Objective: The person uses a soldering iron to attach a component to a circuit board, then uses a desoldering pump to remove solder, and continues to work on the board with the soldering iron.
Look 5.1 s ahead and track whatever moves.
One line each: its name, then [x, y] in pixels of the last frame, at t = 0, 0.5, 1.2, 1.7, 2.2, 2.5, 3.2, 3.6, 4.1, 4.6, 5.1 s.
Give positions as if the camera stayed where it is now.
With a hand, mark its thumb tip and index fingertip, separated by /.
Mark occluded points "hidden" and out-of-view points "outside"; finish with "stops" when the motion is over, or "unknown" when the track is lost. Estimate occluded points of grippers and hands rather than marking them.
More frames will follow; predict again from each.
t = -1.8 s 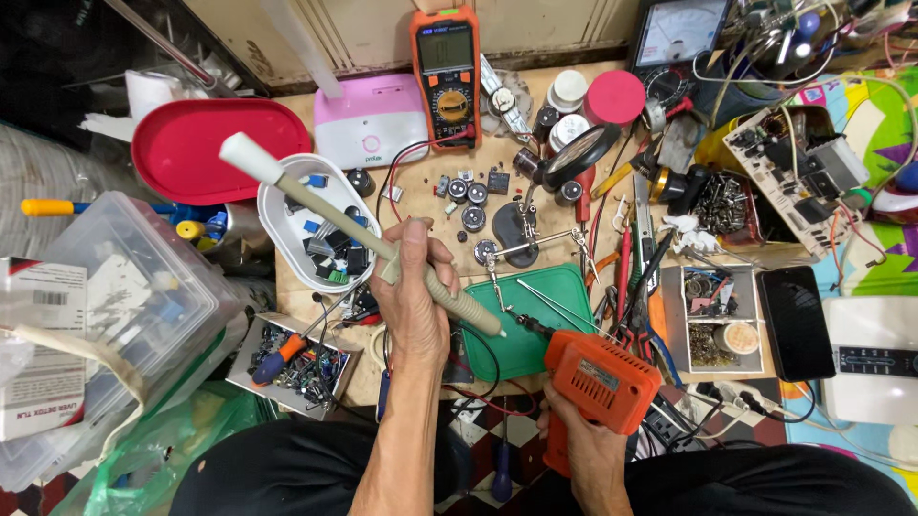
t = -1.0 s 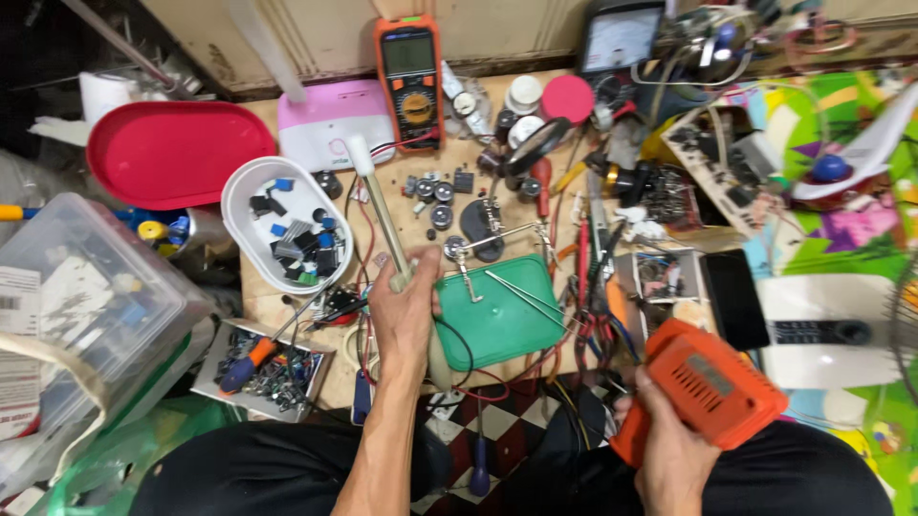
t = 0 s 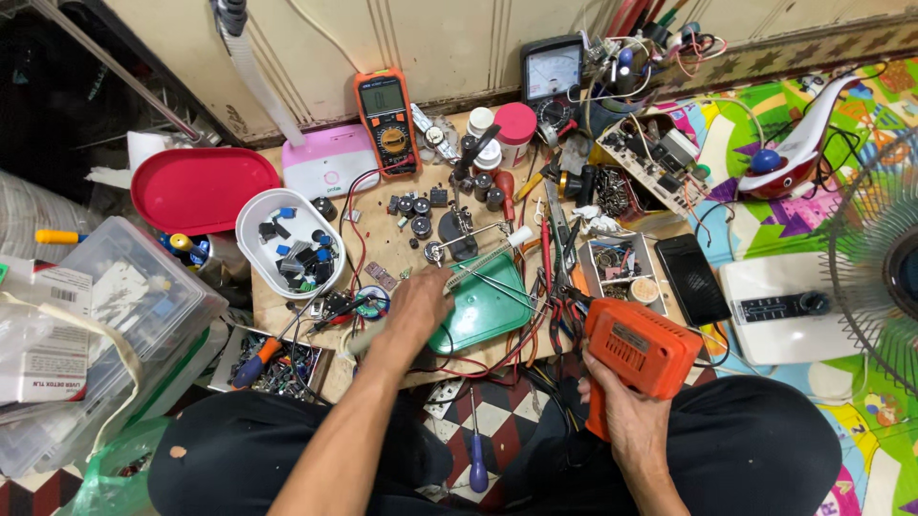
beige desoldering pump with white cap: [427, 295] [419, 290] [395, 257] [337, 306] [307, 308] [303, 315] [288, 309] [308, 289] [318, 288] stops
orange soldering gun: [635, 350] [638, 351] [648, 342] [698, 311] [669, 315] [671, 317] [608, 337] [540, 341] [534, 338] [529, 333] [528, 333]
left hand: [446, 305]/[451, 291] [444, 299]/[456, 286] [424, 263]/[406, 242] [341, 268]/[350, 268] [334, 272]/[331, 274] [312, 277]/[323, 284] [313, 279]/[314, 282] [309, 270]/[342, 263] [325, 266]/[353, 261] [329, 271]/[358, 263] [330, 272]/[360, 262]
right hand: [589, 355]/[594, 348] [591, 355]/[598, 346] [600, 340]/[608, 333] [649, 318]/[650, 333] [633, 329]/[636, 351] [632, 331]/[634, 357] [561, 349]/[589, 308] [510, 355]/[522, 324] [501, 347]/[511, 315] [496, 344]/[502, 312] [495, 345]/[505, 309]

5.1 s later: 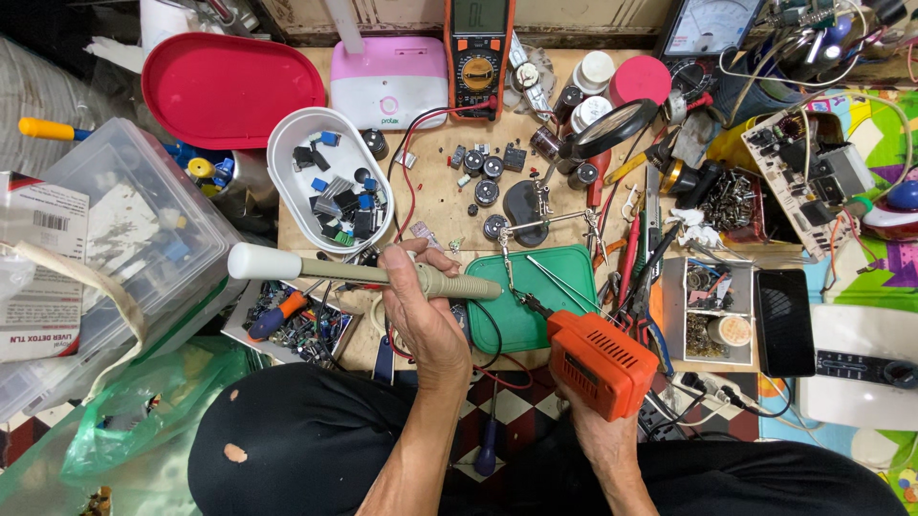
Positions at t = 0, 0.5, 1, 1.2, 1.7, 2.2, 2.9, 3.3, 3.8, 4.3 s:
left hand: [389, 257]/[424, 244] [389, 255]/[424, 246] [390, 256]/[425, 245] [394, 254]/[427, 245] [398, 256]/[433, 243] [390, 259]/[426, 246] [365, 261]/[405, 252] [372, 260]/[406, 254] [382, 258]/[413, 256] [385, 251]/[413, 265]

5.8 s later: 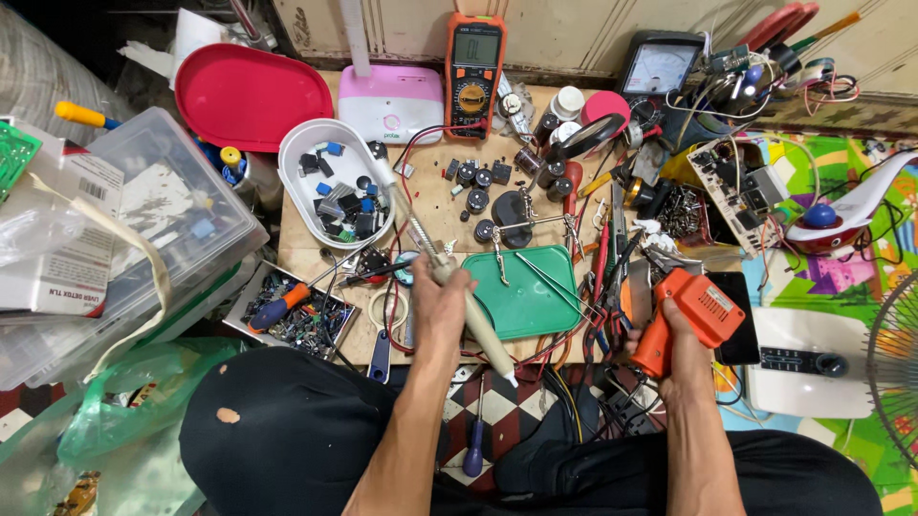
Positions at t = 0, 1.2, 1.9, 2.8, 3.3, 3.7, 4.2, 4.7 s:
tiny circuit board piece: [506, 284] [499, 274] [497, 280] [517, 319] [527, 321] stops
left hand: [471, 273]/[441, 253] [515, 303]/[494, 276] [505, 292]/[494, 277] [525, 333]/[512, 312] [532, 339]/[519, 315] [530, 337]/[523, 324] [519, 335]/[525, 323] [514, 336]/[522, 327]
right hand: [662, 294]/[655, 314] [501, 253]/[500, 260] [500, 257]/[497, 262] [529, 321]/[527, 312] [535, 325]/[526, 313] [537, 326]/[526, 316] stops

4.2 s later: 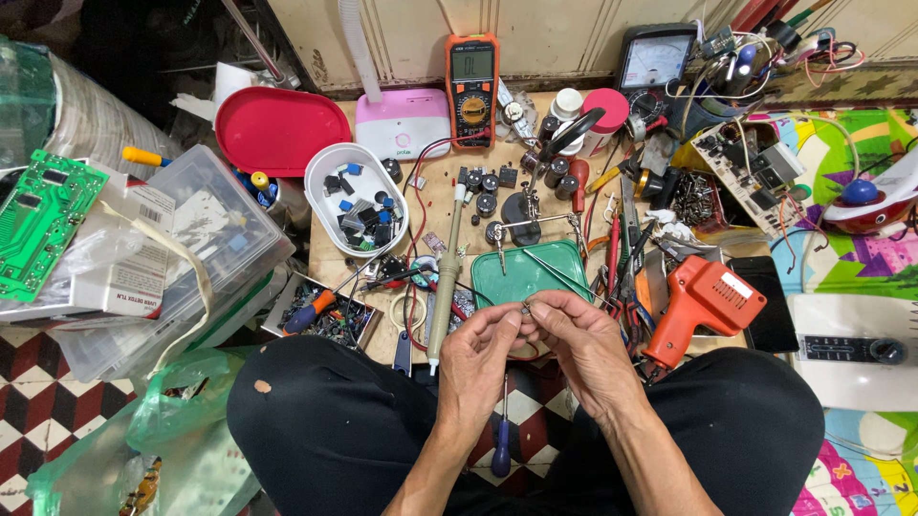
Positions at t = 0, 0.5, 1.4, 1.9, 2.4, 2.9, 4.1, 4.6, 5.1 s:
left hand: [517, 317]/[525, 308] [512, 318]/[523, 311] [510, 325]/[515, 314] [511, 327]/[515, 317] [515, 327]/[521, 321] [516, 325]/[519, 320] [512, 323]/[508, 306] [514, 325]/[504, 293] [515, 324]/[508, 293]

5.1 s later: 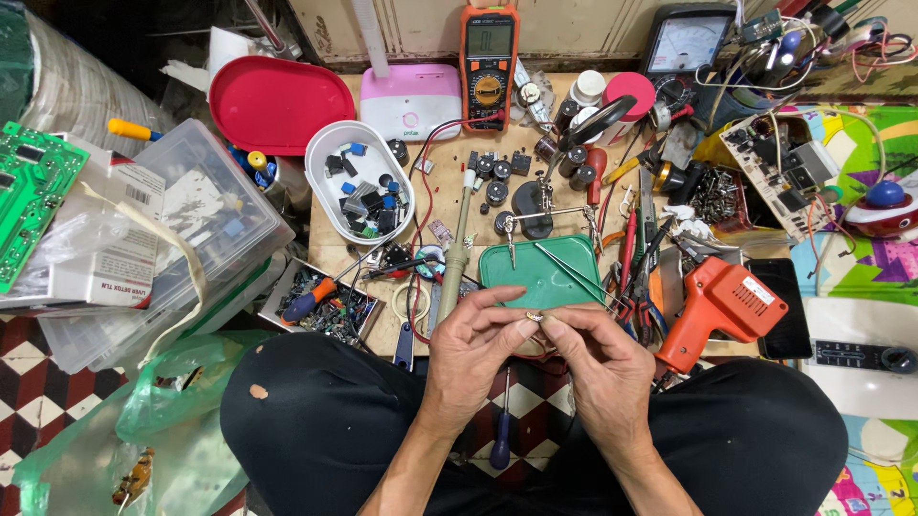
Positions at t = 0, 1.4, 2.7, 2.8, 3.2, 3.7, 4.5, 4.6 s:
tiny circuit board piece: [535, 317] [537, 311] [540, 327] [540, 330] [548, 334] [552, 333] [567, 327] [573, 328]
left hand: [530, 327]/[521, 292] [528, 328]/[530, 312] [531, 339]/[535, 326] [531, 342]/[535, 327] [535, 346]/[536, 332] [540, 344]/[546, 326] [562, 340]/[568, 326] [567, 337]/[572, 324]
right hand: [550, 327]/[545, 321] [548, 322]/[543, 312] [554, 331]/[549, 325] [555, 333]/[550, 327] [562, 339]/[557, 332] [566, 340]/[562, 334] [581, 349]/[590, 325] [588, 346]/[597, 319]

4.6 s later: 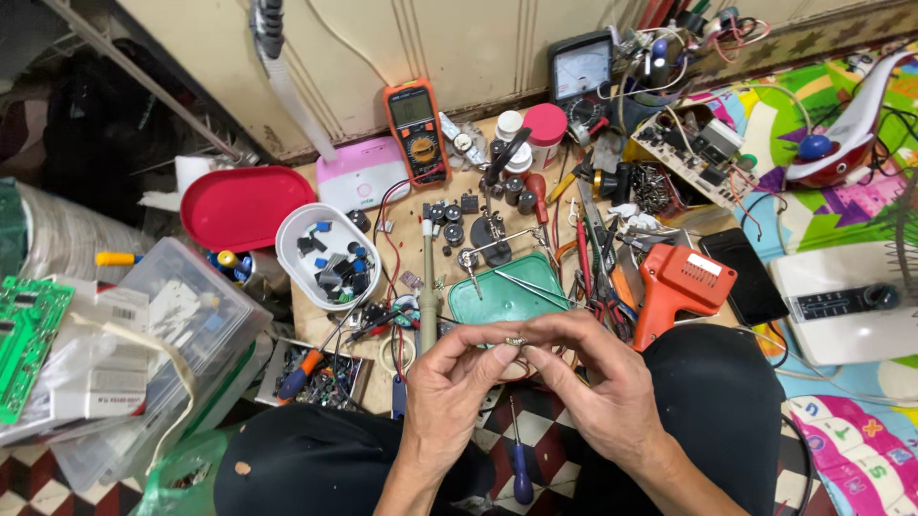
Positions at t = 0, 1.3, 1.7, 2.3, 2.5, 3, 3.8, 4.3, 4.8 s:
right hand: [532, 355]/[534, 328] [518, 342]/[508, 336] [517, 348]/[508, 345] [521, 350]/[512, 349] [524, 353]/[514, 348] stops

